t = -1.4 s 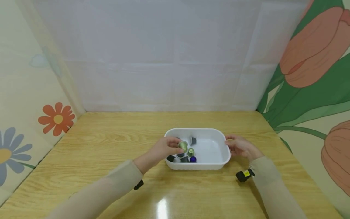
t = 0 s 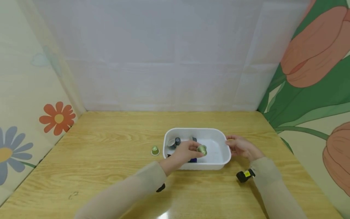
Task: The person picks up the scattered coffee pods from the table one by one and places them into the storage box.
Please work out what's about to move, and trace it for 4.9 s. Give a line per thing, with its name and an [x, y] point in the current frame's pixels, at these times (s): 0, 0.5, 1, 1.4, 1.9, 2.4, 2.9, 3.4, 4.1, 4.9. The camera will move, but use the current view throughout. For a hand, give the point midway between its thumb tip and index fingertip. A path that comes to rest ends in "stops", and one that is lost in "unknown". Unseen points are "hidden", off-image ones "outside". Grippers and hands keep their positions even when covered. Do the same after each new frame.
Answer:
light green coffee pod: [202, 150] [208, 161] stops
light green coffee pod: [155, 150] [155, 150] [155, 150] [155, 150] [155, 150] [155, 150] [155, 150] [155, 145] [157, 136] hidden
left hand: [197, 152] [190, 149] [168, 142] [153, 138] [151, 143] [150, 147] [151, 149] [149, 145] [152, 134] unknown

